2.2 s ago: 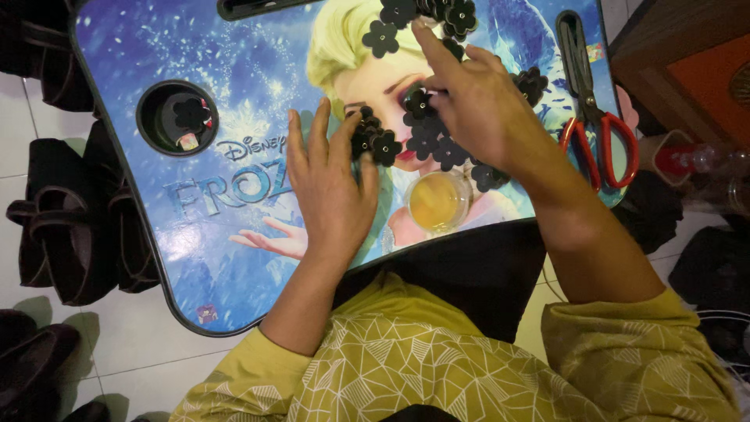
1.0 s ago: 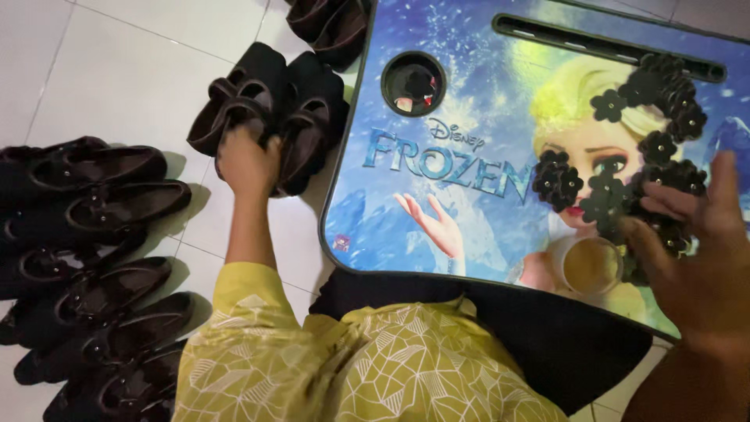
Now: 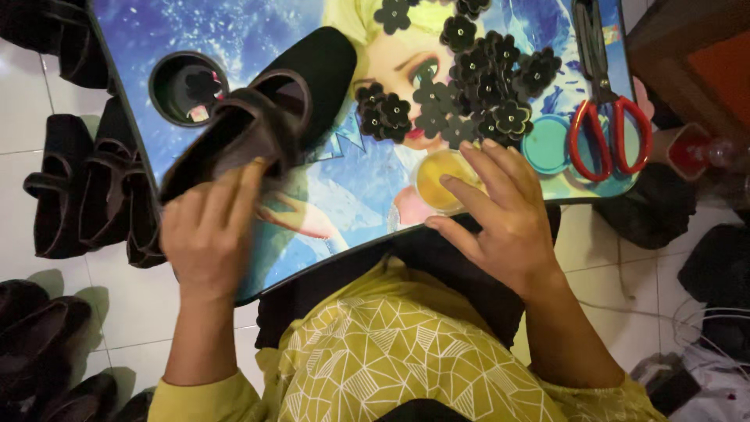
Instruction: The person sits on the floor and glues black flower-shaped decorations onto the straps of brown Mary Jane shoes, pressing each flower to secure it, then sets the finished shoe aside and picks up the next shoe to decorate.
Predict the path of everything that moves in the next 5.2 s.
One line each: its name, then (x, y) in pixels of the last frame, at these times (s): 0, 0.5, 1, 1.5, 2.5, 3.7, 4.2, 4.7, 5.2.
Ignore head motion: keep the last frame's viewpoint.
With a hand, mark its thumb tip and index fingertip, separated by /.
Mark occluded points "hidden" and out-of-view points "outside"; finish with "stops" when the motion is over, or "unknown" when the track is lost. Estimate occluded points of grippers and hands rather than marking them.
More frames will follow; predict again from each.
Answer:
dark Mary Jane shoe with brown trim: (260, 121) (257, 131) (257, 131) (257, 131) (257, 131) (257, 131) (250, 141) (239, 165) (237, 167)
black flower decoration: (390, 117) (390, 117) (409, 113) (421, 137) (430, 196) (371, 222) (261, 220) (229, 227) (227, 216)
left hand: (243, 191)/(253, 158) (355, 172)/(356, 146) (420, 131)/(415, 108) (410, 137)/(415, 108) (414, 208)/(400, 140) (301, 225)/(260, 172) (196, 229)/(179, 228) (181, 284)/(151, 242) (161, 259)/(160, 246)
right hand: (432, 221)/(447, 178) (438, 223)/(456, 178) (446, 233)/(474, 203) (496, 231)/(489, 204) (459, 213)/(441, 194) (375, 231)/(375, 199) (249, 233)/(227, 157) (198, 241)/(152, 166) (204, 239)/(176, 172)

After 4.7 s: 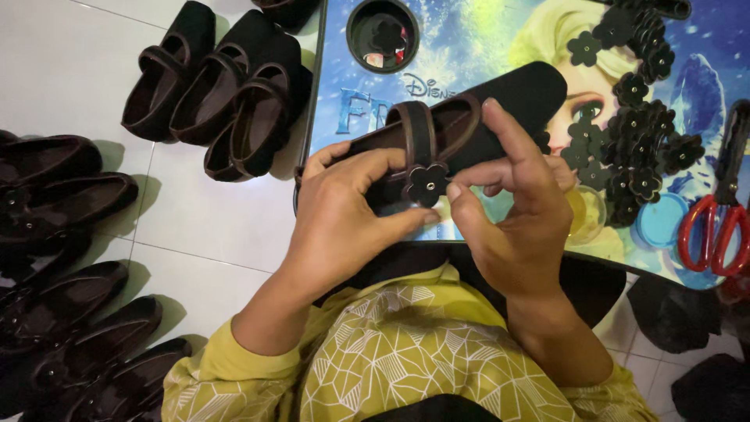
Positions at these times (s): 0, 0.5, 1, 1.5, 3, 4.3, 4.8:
dark Mary Jane shoe with brown trim: (431, 131) (434, 133) (431, 134) (434, 137) (387, 90) (450, 113) (450, 113)
black flower decoration: (427, 184) (430, 173) (429, 175) (438, 162) (423, 144) hidden hidden
black flower decoration: hidden hidden hidden hidden (593, 164) (597, 165) (614, 174)
left hand: (431, 220)/(413, 171) (434, 191)/(421, 178) (435, 185)/(415, 175) (443, 167)/(419, 169) (417, 137)/(425, 114) (581, 182)/(597, 159) (605, 177)/(601, 166)
right hand: (454, 188)/(496, 108) (453, 188)/(494, 121) (454, 191)/(487, 119) (454, 181)/(502, 112) (672, 304)/outside (592, 259)/(624, 235) (611, 274)/(637, 270)

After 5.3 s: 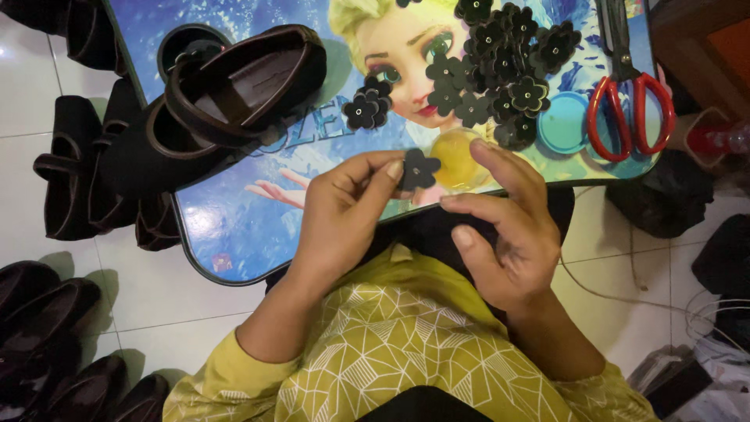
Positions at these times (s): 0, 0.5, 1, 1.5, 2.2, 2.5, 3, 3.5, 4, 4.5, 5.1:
black flower decoration: (417, 171) (418, 194) (386, 190) (390, 192) (388, 191) (393, 190) (388, 188) (389, 187) (394, 187) (412, 203) (412, 213)
left hand: (395, 168)/(413, 161) (393, 186)/(415, 188) (367, 184)/(380, 175) (373, 192)/(383, 178) (371, 190)/(380, 177) (374, 191)/(385, 177) (371, 188)/(382, 174) (373, 187)/(381, 172) (378, 186)/(386, 172) (393, 203)/(407, 179) (397, 210)/(406, 172)
right hand: (456, 223)/(452, 200) (443, 225)/(423, 204) (439, 213)/(464, 190) (429, 208)/(463, 191) (433, 215)/(470, 202) (432, 231)/(459, 188) (427, 208)/(450, 164) (438, 213)/(467, 175) (437, 223)/(474, 200) (448, 221)/(431, 206) (445, 218)/(423, 198)

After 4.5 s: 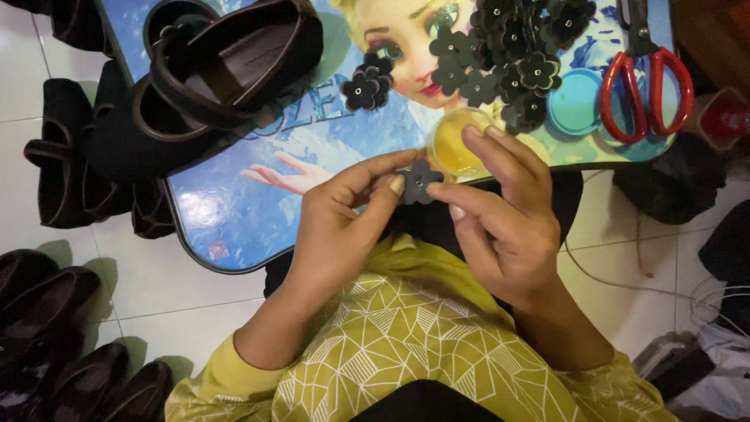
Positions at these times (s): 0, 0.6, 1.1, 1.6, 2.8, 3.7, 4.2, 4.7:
dark Mary Jane shoe with brown trim: (206, 89) (206, 89) (206, 89) (206, 89) (188, 99) (203, 200) (221, 193) (236, 192)
black flower decoration: (418, 183) (420, 194) (410, 188) (400, 190) (273, 174) (271, 200) (268, 197) (273, 201)
left hand: (398, 183)/(413, 157) (402, 190)/(411, 150) (389, 185)/(390, 139) (372, 192)/(372, 143) (188, 156)/(168, 149) (197, 261)/(176, 216) (200, 225)/(187, 209) (217, 225)/(200, 213)
right hand: (458, 201)/(439, 186) (454, 199)/(431, 177) (448, 209)/(424, 186) (435, 198)/(408, 178) (244, 184)/(222, 113) (235, 202)/(214, 143) (237, 200)/(211, 146) (251, 205)/(229, 155)

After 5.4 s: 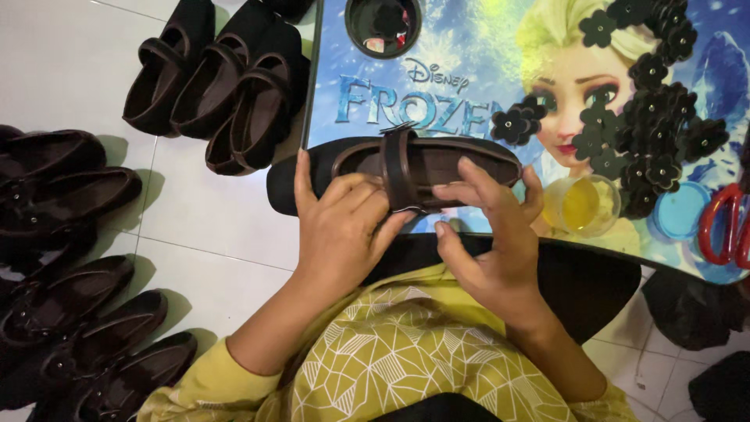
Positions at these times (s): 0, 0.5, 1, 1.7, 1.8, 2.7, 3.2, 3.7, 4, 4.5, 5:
dark Mary Jane shoe with brown trim: (396, 175) (381, 178) (389, 166) (387, 155) stops
black flower decoration: (398, 128) (389, 136) (388, 124) (388, 107) stops
black flower decoration: (407, 211) (405, 207) (407, 202) (409, 195) stops
black flower decoration: (512, 125) (512, 125) (521, 128) (507, 241) (514, 249) (507, 237) (520, 240) (551, 268) (546, 268) (535, 272) (509, 277)
left hand: (411, 214)/(395, 200) (411, 211)/(378, 216) (399, 215)/(398, 197) (506, 257)/(511, 252) (523, 257)/(530, 252) (521, 246)/(528, 220) (530, 248)/(538, 216) (556, 271)/(560, 214) (551, 271)/(545, 203) (536, 276)/(526, 204) (505, 280)/(498, 209)
right hand: (443, 227)/(466, 166) (569, 211)/(613, 183) (529, 142)/(532, 69) (555, 266)/(568, 248) (550, 283)/(569, 272) (590, 263)/(629, 245) (586, 285)/(620, 277) (602, 299)/(604, 277) (589, 304)/(588, 281) (568, 312)/(567, 289) (583, 312)/(587, 296)

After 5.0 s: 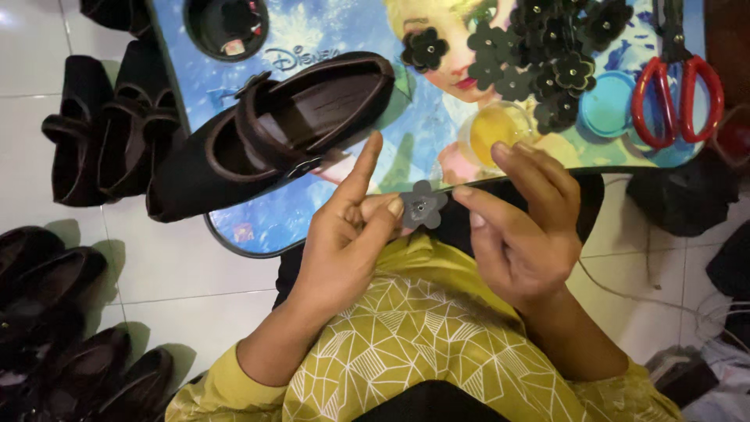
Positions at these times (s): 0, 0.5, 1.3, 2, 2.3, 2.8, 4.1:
dark Mary Jane shoe with brown trim: (272, 135) (272, 135) (252, 118) (250, 125) (247, 125) (249, 126) (274, 120)
black flower decoration: (252, 84) (252, 84) (230, 62) (224, 64) (223, 67) (223, 71) (239, 81)
black flower decoration: (304, 168) (304, 168) (282, 145) (280, 148) (280, 152) (285, 159) (296, 175)
black flower decoration: (422, 205) (332, 217) (197, 121) (203, 129) (204, 131) (214, 144) hidden
black flower decoration: (425, 49) (425, 49) hidden hidden hidden hidden (446, 37)
left hand: (397, 207)/(374, 138) (289, 220)/(290, 182) (142, 112)/(128, 63) (185, 140)/(125, 62) (193, 142)/(129, 67) (208, 152)/(156, 83) (268, 161)/(208, 91)
right hand: (485, 212)/(472, 192) (356, 202)/(346, 179) (212, 101)/(155, 11) (209, 112)/(150, 28) (214, 118)/(161, 32) (275, 160)/(254, 60) (455, 44)/outside

